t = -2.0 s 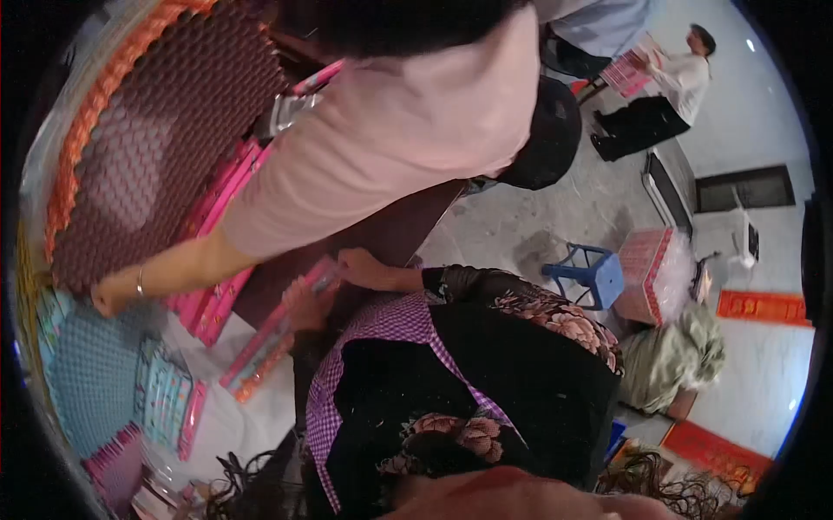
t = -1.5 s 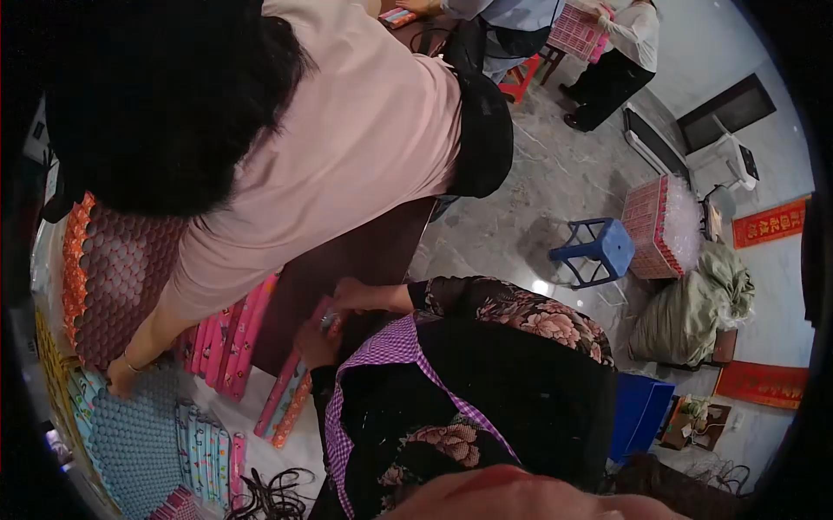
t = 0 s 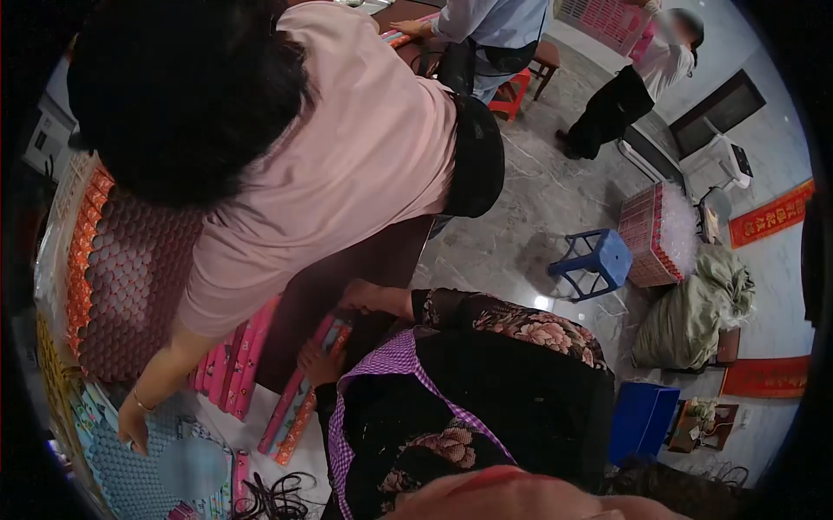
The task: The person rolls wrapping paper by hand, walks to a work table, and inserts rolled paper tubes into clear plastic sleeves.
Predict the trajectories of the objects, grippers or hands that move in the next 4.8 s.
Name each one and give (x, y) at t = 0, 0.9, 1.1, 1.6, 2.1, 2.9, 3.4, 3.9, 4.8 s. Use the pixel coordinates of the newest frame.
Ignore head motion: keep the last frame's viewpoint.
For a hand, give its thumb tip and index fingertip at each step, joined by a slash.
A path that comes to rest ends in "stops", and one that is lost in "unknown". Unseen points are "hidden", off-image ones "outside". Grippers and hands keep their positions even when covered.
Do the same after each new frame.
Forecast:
left hand: (342, 352)/(306, 339) (344, 351)/(305, 337) (344, 351)/(305, 338) (344, 351)/(306, 338) (346, 351)/(305, 338) (349, 356)/(305, 339) (315, 381)/(281, 386) (274, 454)/(274, 455) (344, 362)/(304, 351)
right hand: (339, 307)/(351, 309) (349, 294)/(354, 295) (345, 300)/(352, 301) (354, 281)/(358, 282) (348, 293)/(352, 288) (349, 323)/(317, 309) (352, 314)/(329, 304) (356, 316)/(347, 309) (360, 298)/(356, 292)

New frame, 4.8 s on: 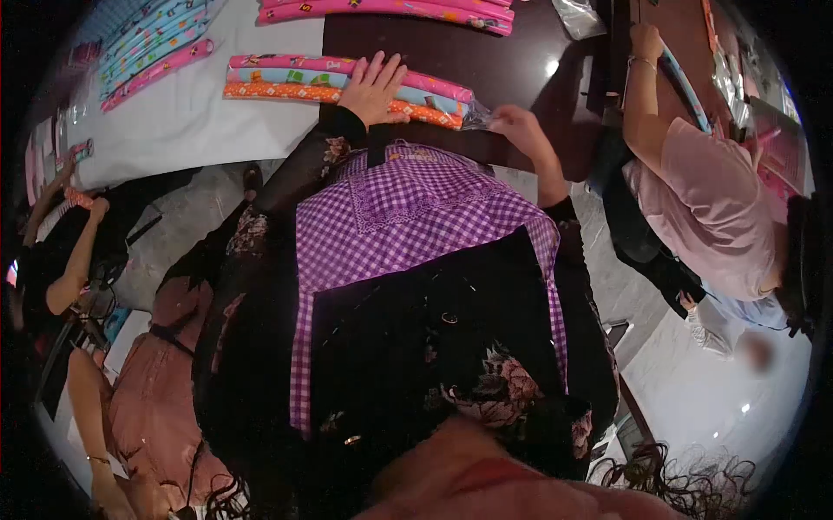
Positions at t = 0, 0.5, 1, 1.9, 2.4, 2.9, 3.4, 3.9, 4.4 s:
right hand: (495, 122)/(498, 114) (525, 121)/(526, 123) (508, 120)/(502, 114) (488, 119)/(477, 109) (486, 106)/(478, 111) (475, 104)/(469, 107) (470, 98)/(467, 99) stops

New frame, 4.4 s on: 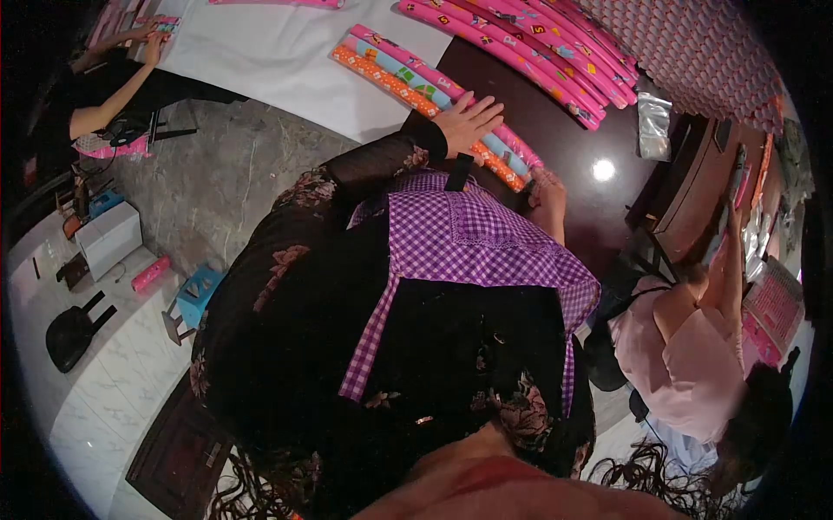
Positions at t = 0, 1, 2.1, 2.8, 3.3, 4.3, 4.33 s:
right hand: (537, 169)/(534, 170) (540, 171)/(535, 172) (533, 172)/(532, 173) (529, 178)/(527, 185) (530, 180)/(524, 184) (514, 189)/(513, 189) (515, 187)/(514, 188)

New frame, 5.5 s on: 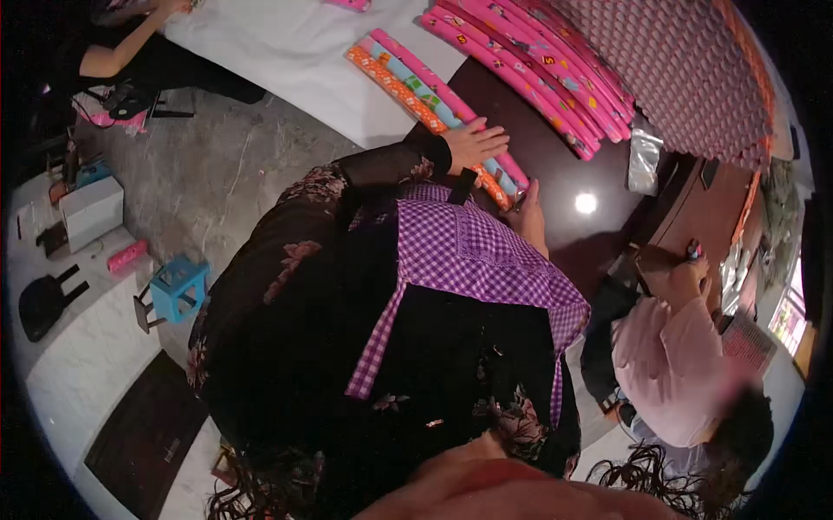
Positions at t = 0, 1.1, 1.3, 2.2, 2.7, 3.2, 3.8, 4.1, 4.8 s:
three wrapping paper rolls (pink, blue, orange) in a clear plastic sleeve: (442, 112) (469, 87) (464, 89) (475, 98) (451, 105) (454, 109) (457, 114) stops
left hand: (476, 176)/(505, 147) (442, 66)/(446, 64) (443, 71)/(442, 66) (435, 66)/(451, 69) (427, 95)/(408, 81) (481, 152)/(491, 115) (482, 151)/(491, 116) unknown
right hand: (508, 207)/(536, 182) (545, 205)/(534, 231) (540, 211)/(530, 236) (529, 212)/(526, 221) (527, 206)/(529, 207) (522, 206)/(529, 199) (566, 232)/(566, 236) (542, 221)/(543, 225) (562, 242)/(560, 245)

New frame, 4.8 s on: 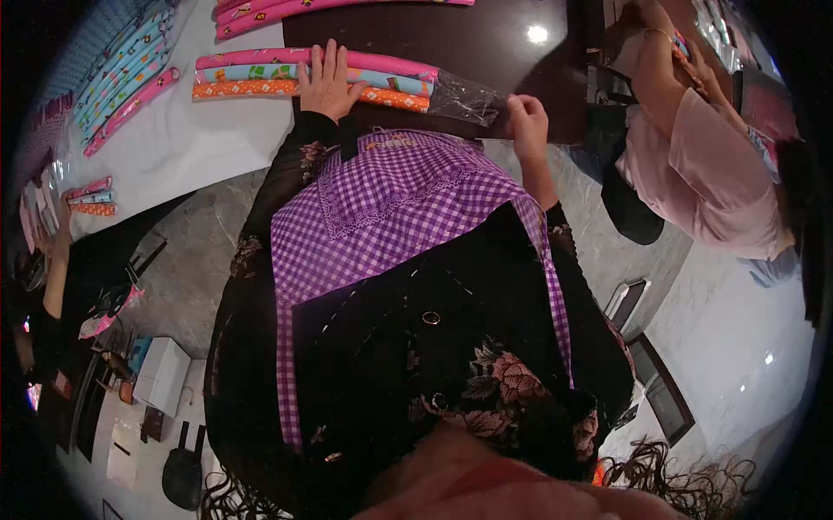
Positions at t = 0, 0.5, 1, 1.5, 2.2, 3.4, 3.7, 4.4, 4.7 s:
right hand: (509, 99)/(511, 102) (475, 110)/(456, 102) (447, 87)/(436, 98) (458, 93)/(440, 97) (433, 91)/(434, 99) (434, 98)/(428, 101) (436, 87)/(432, 89) (451, 88)/(442, 90) (439, 104)/(432, 108)

